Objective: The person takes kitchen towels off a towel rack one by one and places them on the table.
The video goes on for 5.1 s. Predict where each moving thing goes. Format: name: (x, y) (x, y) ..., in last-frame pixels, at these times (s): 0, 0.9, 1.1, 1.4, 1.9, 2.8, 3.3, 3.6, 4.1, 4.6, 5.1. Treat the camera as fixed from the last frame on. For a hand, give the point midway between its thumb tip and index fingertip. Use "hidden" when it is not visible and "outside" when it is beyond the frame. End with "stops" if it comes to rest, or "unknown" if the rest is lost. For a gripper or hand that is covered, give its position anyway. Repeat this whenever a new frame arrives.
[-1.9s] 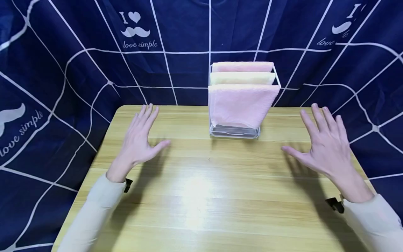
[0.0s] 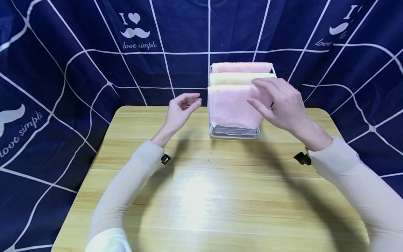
pink towel: (236, 106) (236, 106) (237, 106) (238, 106) (237, 107) (237, 105) (239, 102) (241, 99) (246, 89) (255, 81) (268, 77)
left hand: (205, 99) (214, 99) stops
right hand: (258, 90) (248, 87) (246, 87) (244, 87) (244, 87) (246, 86) (251, 81) (255, 77) (266, 66) (279, 55) (296, 49)

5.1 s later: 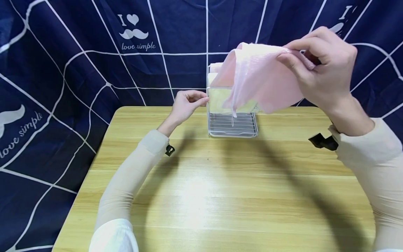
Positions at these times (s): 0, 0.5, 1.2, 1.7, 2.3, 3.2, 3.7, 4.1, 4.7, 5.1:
pink towel: (263, 77) (274, 78) (264, 110) (250, 130) (237, 147) (219, 169) (213, 187) (212, 184) (213, 176) (213, 171)
right hand: (291, 50) (305, 48) (289, 84) (269, 113) (250, 132) (229, 159) (221, 176) (219, 170) (217, 156) (216, 148)

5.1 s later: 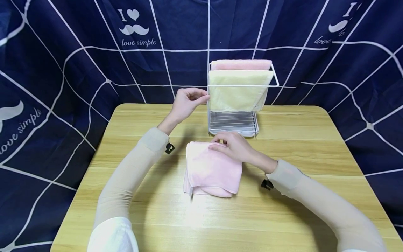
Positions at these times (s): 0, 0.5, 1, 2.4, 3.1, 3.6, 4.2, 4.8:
right hand: (216, 147) (215, 141) (214, 141) (212, 143) (220, 141) (228, 133) (239, 105) (248, 79)

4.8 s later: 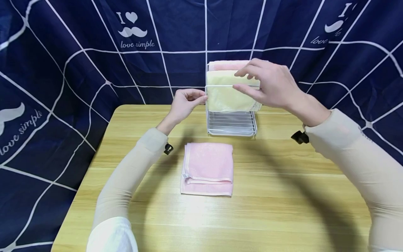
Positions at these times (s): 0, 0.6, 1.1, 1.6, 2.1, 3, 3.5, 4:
pale yellow towel: (232, 92) (232, 92) (232, 92) (234, 91) (234, 92) (235, 91) (234, 86) (237, 79)
right hand: (244, 80) (246, 70) (243, 72) (239, 73) (241, 75) (243, 70) (245, 64) (251, 58)

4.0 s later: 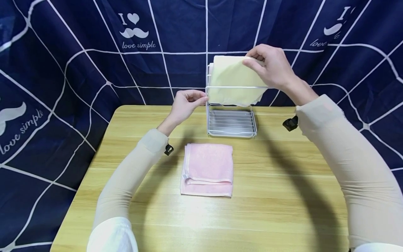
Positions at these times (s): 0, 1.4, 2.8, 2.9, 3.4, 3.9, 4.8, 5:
pale yellow towel: (237, 80) (246, 69) (256, 92) (257, 93) (270, 128) (263, 143) (268, 167) (270, 172)
right hand: (252, 59) (270, 50) (290, 78) (292, 81) (291, 104) (273, 131) (280, 156) (283, 161)

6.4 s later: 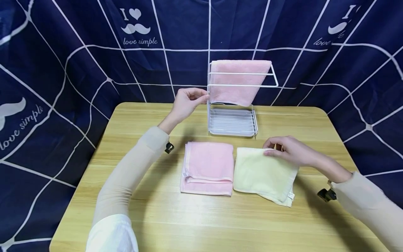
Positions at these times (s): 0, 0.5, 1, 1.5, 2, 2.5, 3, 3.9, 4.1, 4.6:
right hand: (270, 153) (267, 149) (263, 150) (262, 150) (261, 151) (262, 144) (264, 135) (266, 104) (266, 91) (259, 69)

